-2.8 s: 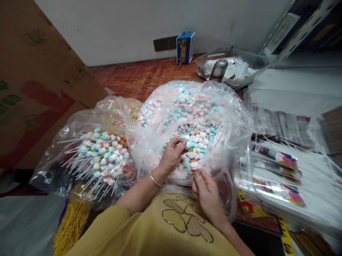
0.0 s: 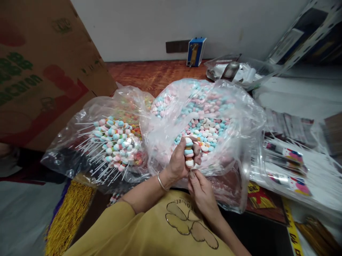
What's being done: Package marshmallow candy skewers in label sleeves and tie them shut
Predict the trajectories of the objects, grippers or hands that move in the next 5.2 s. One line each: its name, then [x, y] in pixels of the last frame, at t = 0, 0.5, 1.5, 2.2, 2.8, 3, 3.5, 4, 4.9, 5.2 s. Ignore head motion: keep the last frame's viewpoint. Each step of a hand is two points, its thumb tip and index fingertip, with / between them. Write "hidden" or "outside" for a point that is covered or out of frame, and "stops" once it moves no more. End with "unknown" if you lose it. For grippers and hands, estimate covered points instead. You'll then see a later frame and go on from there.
pastel marshmallow skewer: [189, 154] [182, 152] [124, 121] [99, 131] [79, 137] [105, 153] [95, 149] [116, 141] [130, 163] hidden
left hand: [183, 136]/[196, 141] [182, 162]/[183, 149] [130, 124]/[129, 121] [103, 136]/[104, 133] [91, 136]/[90, 139] [109, 152]/[107, 153] [104, 146]/[101, 142] [122, 140]/[119, 135] [137, 162]/[138, 156] [174, 193]/[176, 191]
right hand: [190, 173]/[189, 183] [183, 174]/[182, 183] [176, 174]/[173, 173] [179, 173]/[176, 175] [188, 176]/[186, 178] [185, 176]/[184, 178] [181, 179]/[180, 181] [207, 181]/[206, 182] [197, 202]/[195, 208] [200, 205]/[195, 203]

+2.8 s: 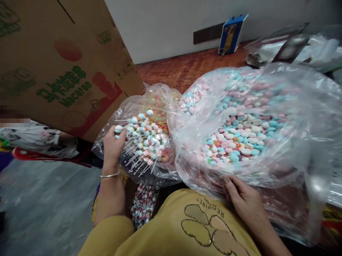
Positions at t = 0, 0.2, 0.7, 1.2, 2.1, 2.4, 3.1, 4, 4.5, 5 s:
pastel marshmallow skewer: [118, 132] [137, 146] [130, 143] [146, 136] [162, 159] hidden hidden hidden hidden hidden
large clear bag of marshmallows: [247, 128] [247, 128] [247, 128] [247, 128] [247, 128] [239, 124] [241, 121] [231, 123] [239, 121] [239, 112]
left hand: [127, 130]/[126, 134] [140, 146]/[138, 147] [137, 140]/[135, 137] [152, 136]/[149, 131] [168, 159]/[170, 152] [205, 196]/[208, 194] [216, 155]/[217, 153] [240, 142]/[243, 148] unknown
right hand: [224, 180]/[220, 182] [221, 180]/[217, 182] [215, 183]/[212, 185] [252, 191]/[248, 192] [235, 212]/[231, 219] [239, 218]/[231, 213] [236, 191]/[230, 175] [247, 128]/[239, 119] [263, 124]/[262, 109] outside/[326, 150]

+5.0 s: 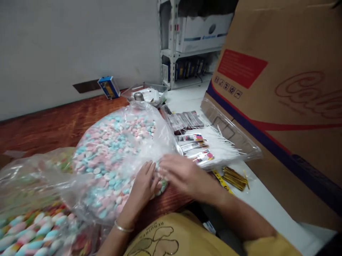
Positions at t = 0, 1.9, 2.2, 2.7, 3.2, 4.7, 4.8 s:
pastel marshmallow skewer: hidden hidden hidden hidden hidden [54, 241] [81, 222]
large clear bag of marshmallows: [122, 155] [129, 152] stops
printed clear label sleeve: hidden hidden [121, 186] [126, 184] [127, 203] outside outside
printed clear label sleeve: hidden hidden [129, 180] [132, 178] [139, 175] stops
left hand: [158, 176]/[160, 164] [158, 193]/[153, 178] [130, 213]/[134, 210] [129, 196]/[133, 193] [121, 222]/[126, 190] outside [52, 248]/[68, 237]
right hand: [163, 167]/[158, 164] [148, 165]/[145, 159] [136, 183]/[132, 179] [138, 172]/[140, 172] [132, 200]/[130, 199] [103, 236]/[88, 233] [119, 225]/[106, 223]

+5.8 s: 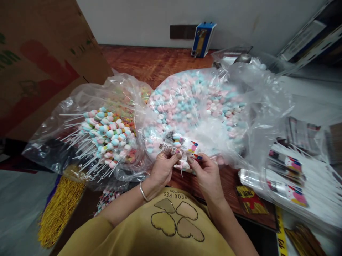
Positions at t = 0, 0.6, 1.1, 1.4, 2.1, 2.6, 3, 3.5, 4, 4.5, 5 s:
pastel marshmallow skewer: [179, 147] [179, 147] [179, 147] [179, 147] [179, 147] [179, 147] [179, 147] [176, 148] [171, 153] [170, 157] [168, 157]
printed clear label sleeve: [180, 153] [177, 151] [171, 150] [171, 151] [170, 151] [172, 151] [168, 150] [149, 146] [148, 146] [153, 144] [159, 138]
left hand: [184, 153]/[180, 152] [180, 151]/[177, 150] [173, 147]/[169, 153] [172, 148]/[168, 153] [169, 146]/[167, 151] [181, 152]/[176, 150] [169, 145]/[166, 150] [148, 137]/[145, 144] [152, 141]/[149, 144] [157, 141]/[156, 141] [160, 131]/[163, 135]
right hand: [188, 158]/[188, 159] [186, 157]/[186, 160] [187, 162]/[188, 155] [185, 162]/[186, 155] [184, 162]/[185, 160] [185, 158]/[178, 154] [188, 160]/[187, 156] [185, 161]/[184, 163] [197, 174]/[193, 172] [192, 177]/[189, 173] [181, 173]/[177, 180]

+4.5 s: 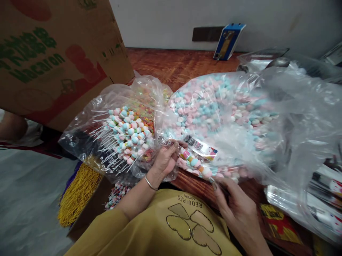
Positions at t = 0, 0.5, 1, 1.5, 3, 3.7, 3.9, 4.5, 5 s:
pastel marshmallow skewer: [193, 161] [191, 162] [192, 159] [193, 159] [198, 156] [197, 156] [200, 156] [201, 153] [203, 150]
printed clear label sleeve: [174, 146] [180, 140] [181, 140] [184, 141] [188, 136] [189, 138] [193, 142] [197, 145] [200, 146]
left hand: [180, 144]/[176, 144] [184, 133]/[184, 139] [186, 135]/[191, 139] [188, 133]/[192, 141] [190, 132]/[196, 137] [190, 132]/[194, 144] [197, 138]/[201, 148] [205, 138]/[204, 137] [201, 137]/[201, 136]
right hand: [215, 186]/[211, 181] [202, 180]/[195, 186] [200, 174]/[196, 182] [198, 175]/[195, 176] [203, 169]/[198, 176] [205, 168]/[200, 175] [203, 167]/[200, 174] [203, 167]/[200, 165] [208, 167]/[203, 172]

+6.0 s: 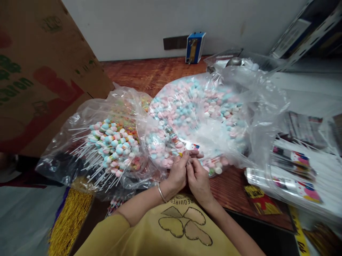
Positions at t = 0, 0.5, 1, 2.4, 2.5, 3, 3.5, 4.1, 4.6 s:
pastel marshmallow skewer: [179, 146] [182, 146] [181, 148] [187, 148] [190, 149] stops
printed clear label sleeve: [176, 141] [180, 141] [177, 145] [185, 146] [189, 146] stops
packet of gold twist ties: [322, 237] [322, 237] [322, 237] outside [340, 249] outside outside outside outside
left hand: [190, 150]/[196, 154] [188, 149]/[188, 150] [193, 157]/[190, 154] [220, 181]/[210, 173] [230, 189]/[221, 182] [330, 253]/outside [329, 245]/outside [318, 236]/[335, 246] outside
right hand: [187, 162]/[184, 166] [191, 166]/[188, 169] [197, 159]/[196, 166] outside outside outside outside/[340, 254] outside outside

